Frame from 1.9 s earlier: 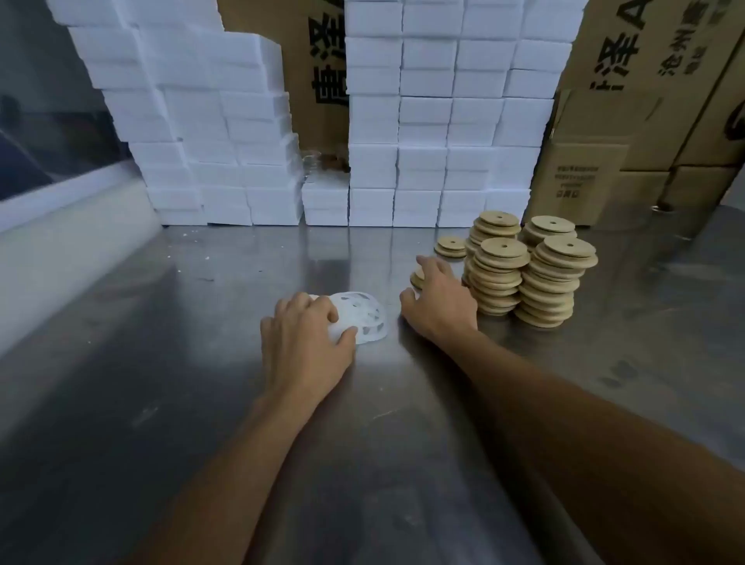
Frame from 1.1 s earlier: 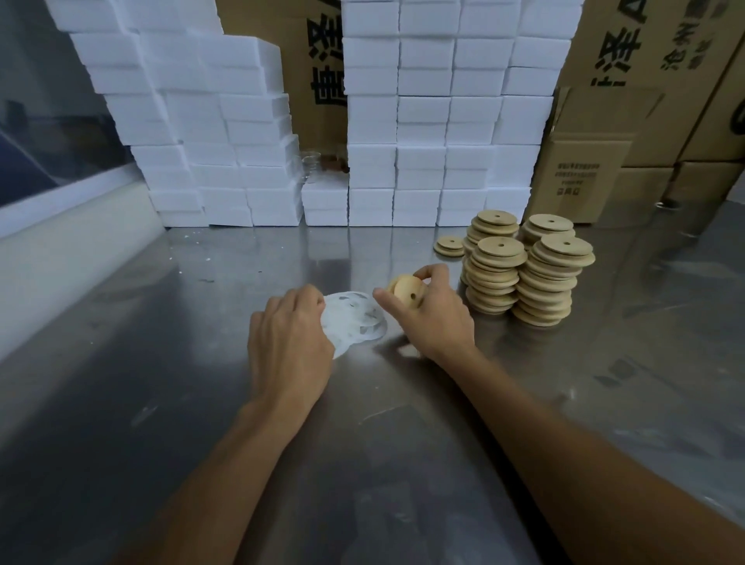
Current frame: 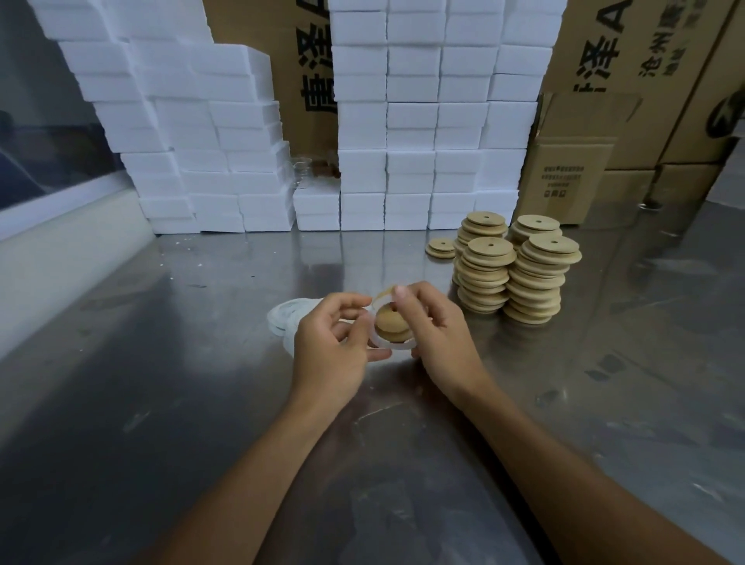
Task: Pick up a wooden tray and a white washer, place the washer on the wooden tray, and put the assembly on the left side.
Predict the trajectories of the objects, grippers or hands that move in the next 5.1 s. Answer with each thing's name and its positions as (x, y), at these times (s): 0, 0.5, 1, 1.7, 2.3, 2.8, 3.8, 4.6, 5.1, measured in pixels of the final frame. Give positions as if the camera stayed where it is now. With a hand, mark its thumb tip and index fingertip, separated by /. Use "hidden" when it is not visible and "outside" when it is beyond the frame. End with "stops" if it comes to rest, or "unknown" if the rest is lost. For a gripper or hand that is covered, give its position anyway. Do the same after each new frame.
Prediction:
round wooden tray with center hole: (395, 322) (386, 325) (385, 331) (376, 323) (373, 328) (368, 330) (384, 336) (371, 333) (367, 329)
translucent white ring washer: (390, 325) (387, 326) (383, 333) (376, 326) (374, 331) (368, 332) (385, 338) (372, 333) (368, 329)
left hand: (365, 314)/(368, 301) (368, 313)/(366, 310) (357, 314)/(358, 317) (360, 319)/(359, 319) (355, 319)/(356, 323) (355, 317)/(353, 322) (377, 328)/(365, 324) (381, 317)/(380, 323) (372, 312)/(373, 310)
right hand: (395, 288)/(386, 311) (385, 301)/(375, 285) (382, 302)/(381, 306) (387, 304)/(383, 310) (385, 317)/(389, 317) (385, 318)/(385, 317) (391, 307)/(391, 314) (391, 301)/(390, 317) (390, 301)/(385, 320)

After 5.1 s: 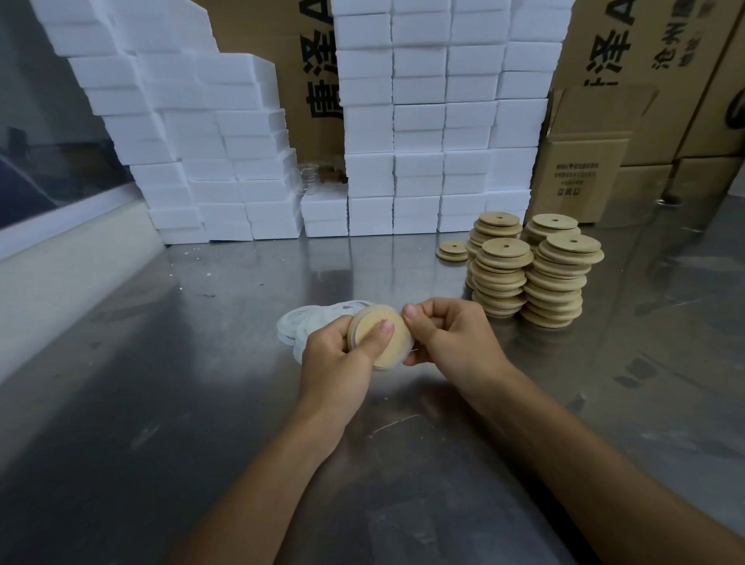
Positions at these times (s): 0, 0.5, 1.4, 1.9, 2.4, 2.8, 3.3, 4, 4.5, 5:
round wooden tray with center hole: (380, 337) (394, 343) (380, 333) (386, 333) (386, 334) (372, 323) (376, 327) (389, 316) (375, 300) (382, 310)
translucent white ring washer: (381, 337) (395, 343) (380, 333) (386, 333) (386, 334) (372, 323) (376, 327) (389, 316) (375, 300) (381, 311)
left hand: (384, 319)/(385, 317) (415, 343)/(405, 343) (391, 323)/(389, 319) (400, 330)/(396, 319) (402, 330)/(398, 317) (385, 317)/(381, 322) (392, 322)/(387, 318) (398, 321)/(393, 316) (378, 304)/(376, 314) (353, 314)/(363, 330)
right hand: (403, 307)/(398, 327) (408, 308)/(404, 319) (406, 305)/(401, 327) (411, 302)/(411, 317) (408, 302)/(411, 318) (399, 311)/(400, 322) (401, 310)/(402, 323) (412, 296)/(415, 305) (396, 307)/(397, 316) (406, 308)/(411, 315)

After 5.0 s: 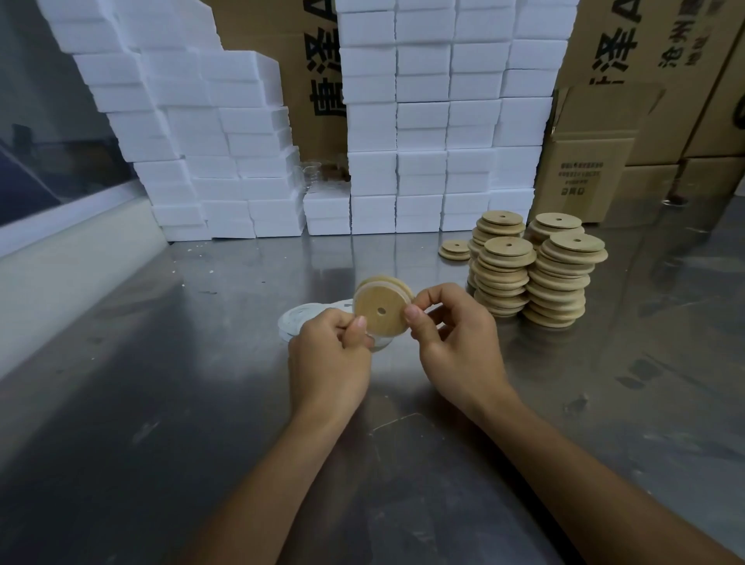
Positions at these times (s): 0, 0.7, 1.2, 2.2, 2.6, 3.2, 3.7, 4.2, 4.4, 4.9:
round wooden tray with center hole: (383, 308) (269, 253) (262, 282) stops
translucent white ring washer: (382, 309) (269, 253) (262, 281) stops
round wooden tray with center hole: (508, 249) (508, 249) (508, 249) (508, 249) (508, 249) (505, 251) (475, 265) (421, 300) (406, 311) (390, 330)
translucent white ring washer: hidden hidden hidden hidden hidden hidden (354, 321) (384, 301) (393, 303) (388, 334)
left hand: (354, 312)/(364, 327) (257, 282)/(263, 274) (256, 292)/(267, 303) (366, 334)/(348, 320) (359, 337)/(348, 335) (344, 319)/(341, 326) (356, 303)/(349, 303) (358, 297)/(366, 301) (367, 302)/(373, 307) (377, 317)/(372, 316)
right hand: (407, 307)/(412, 313) (409, 306)/(412, 321) (405, 310)/(410, 324) (431, 319)/(435, 334) (431, 316)/(433, 330) (481, 281)/(488, 251) (448, 265)/(453, 272) (428, 298)/(422, 289) (426, 280)/(406, 299) (400, 301)/(400, 310)

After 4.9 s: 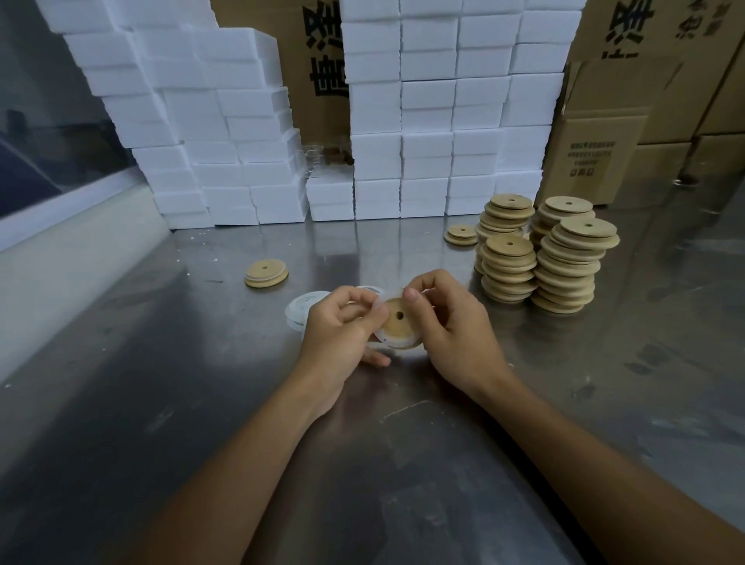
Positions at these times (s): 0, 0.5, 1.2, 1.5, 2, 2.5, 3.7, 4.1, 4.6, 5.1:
left hand: (385, 305)/(381, 305) (411, 318)/(398, 300) (404, 311)/(407, 301) (389, 302)/(399, 297) (403, 312)/(407, 315) (398, 312)/(405, 301) (405, 318)/(406, 306) (403, 313)/(405, 301) (404, 312)/(404, 301) (402, 306)/(400, 293)
right hand: (408, 290)/(409, 299) (410, 296)/(408, 300) (421, 298)/(424, 308) (412, 300)/(413, 303) (418, 304)/(409, 305) (416, 295)/(422, 301) (411, 299)/(415, 305) (418, 296)/(424, 304) stops

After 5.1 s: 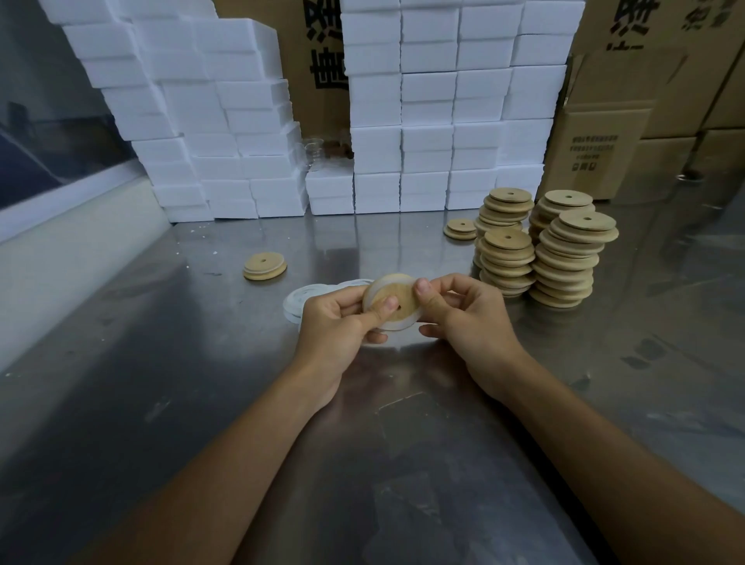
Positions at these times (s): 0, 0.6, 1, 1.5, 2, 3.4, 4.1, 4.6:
left hand: (398, 298)/(396, 285) (391, 294)/(389, 282) (403, 311)/(396, 291) (404, 309)/(397, 291) (395, 299)/(388, 286) (400, 309)/(395, 291) (409, 323)/(397, 313) (406, 320)/(401, 308)

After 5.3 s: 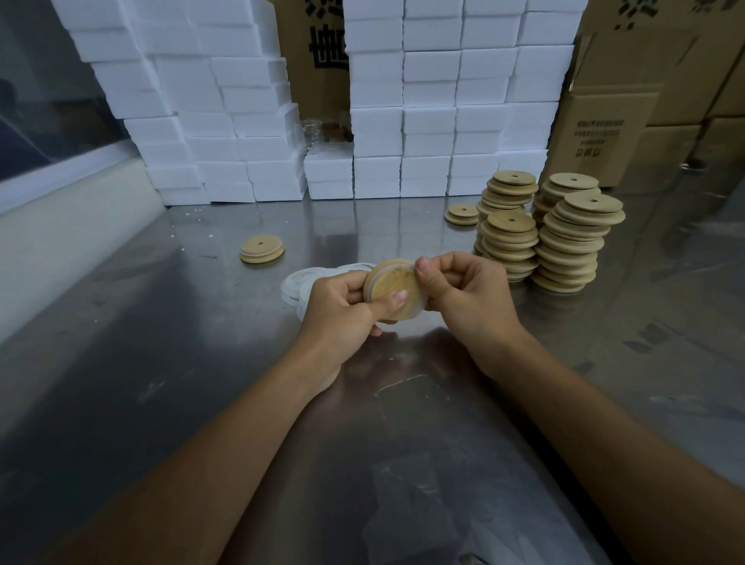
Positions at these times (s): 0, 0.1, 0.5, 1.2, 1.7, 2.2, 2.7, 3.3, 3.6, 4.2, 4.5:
round wooden tray with center hole: (395, 290) (396, 288) (393, 289) (392, 296) (389, 291) (397, 307) (390, 290) (384, 283) (404, 281) (393, 265) (395, 257)
translucent white ring washer: (397, 290) (399, 289) (394, 289) (392, 297) (389, 291) (397, 307) (390, 290) (384, 283) (404, 280) (394, 264) (396, 257)
left hand: (404, 292)/(399, 280) (405, 291)/(400, 279) (403, 292)/(398, 279) (406, 295)/(402, 283) (400, 287)/(398, 278) (417, 305)/(406, 299) (402, 290)/(397, 277) (396, 279)/(388, 271) (389, 275)/(390, 249) (362, 264)/(362, 265) (370, 269)/(367, 268)
right hand: (418, 261)/(415, 276) (423, 260)/(419, 274) (418, 267)/(417, 279) (410, 268)/(411, 278) (412, 264)/(411, 278) (410, 271)/(412, 280) (414, 263)/(416, 279) (412, 276)/(414, 283) (419, 264)/(421, 266) (404, 261)/(416, 253) (409, 263)/(422, 249)

